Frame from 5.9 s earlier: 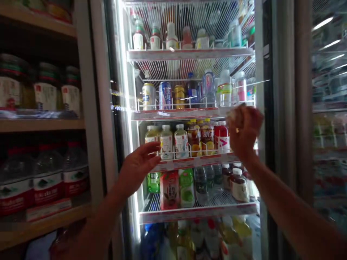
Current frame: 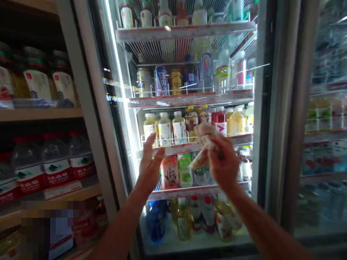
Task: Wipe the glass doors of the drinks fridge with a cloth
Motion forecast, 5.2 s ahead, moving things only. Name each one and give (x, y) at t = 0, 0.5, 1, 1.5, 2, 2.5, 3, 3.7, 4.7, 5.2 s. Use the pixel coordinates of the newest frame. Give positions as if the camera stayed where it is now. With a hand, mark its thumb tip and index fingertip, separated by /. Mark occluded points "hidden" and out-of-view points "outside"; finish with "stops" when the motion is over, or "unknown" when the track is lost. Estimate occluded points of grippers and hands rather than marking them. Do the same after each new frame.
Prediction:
pale fluffy cleaning cloth: (206, 141) (193, 103) (187, 122) (133, 118) (112, 119) (165, 118) (150, 126) (165, 145) (199, 125) (233, 122)
left hand: (163, 145)/(160, 135) (163, 148)/(161, 131) (196, 134)/(197, 122) (140, 118)/(130, 105) (132, 125)/(121, 111) (167, 127)/(169, 113) (157, 136)/(158, 122) (159, 153)/(167, 144) (161, 159)/(144, 141) (163, 161)/(150, 145)
right hand: (203, 151)/(199, 139) (185, 119)/(183, 103) (208, 136)/(207, 124) (209, 149)/(205, 139) (193, 134)/(188, 121) (199, 132)/(198, 116) (190, 138)/(187, 122) (188, 140)/(183, 129) (199, 133)/(194, 123) (218, 132)/(222, 119)

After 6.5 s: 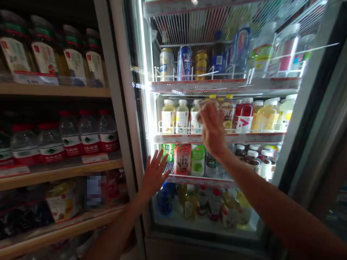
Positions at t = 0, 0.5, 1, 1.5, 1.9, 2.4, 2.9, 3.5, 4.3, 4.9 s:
pale fluffy cleaning cloth: (207, 110) (153, 180) (182, 135) (198, 165) (208, 162) (260, 152) (266, 160) (275, 169) (206, 183) (175, 174)
left hand: (168, 169)/(167, 156) (140, 182)/(139, 168) (162, 170)/(162, 156) (185, 163)/(185, 149) (192, 164)/(189, 149) (197, 164)/(190, 149) (196, 166)/(191, 150) (198, 180)/(194, 164) (190, 185)/(190, 172) (153, 191)/(151, 177)
right hand: (206, 133)/(202, 119) (155, 177)/(145, 171) (182, 158)/(171, 150) (209, 164)/(198, 157) (224, 165)/(214, 159) (244, 165)/(246, 153) unknown

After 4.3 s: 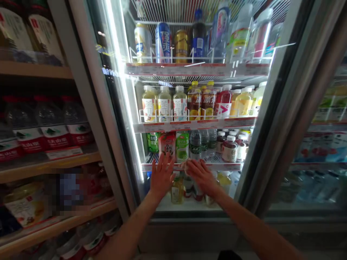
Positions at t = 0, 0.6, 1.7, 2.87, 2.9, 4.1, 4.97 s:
pale fluffy cleaning cloth: (188, 166) (158, 161) (201, 161) (177, 100) (162, 93) (183, 61) (157, 28)
left hand: (173, 170)/(173, 158) (137, 180)/(134, 166) (163, 172)/(161, 157) (180, 110)/(184, 99) (170, 104)/(173, 93) (167, 65)/(177, 47) (152, 42)/(157, 23)
right hand: (196, 167)/(187, 161) (163, 170)/(154, 165) (205, 165)/(199, 157) (237, 118)/(251, 99) (233, 117)/(247, 97) (213, 78)/(219, 54) (216, 87)/(220, 62)

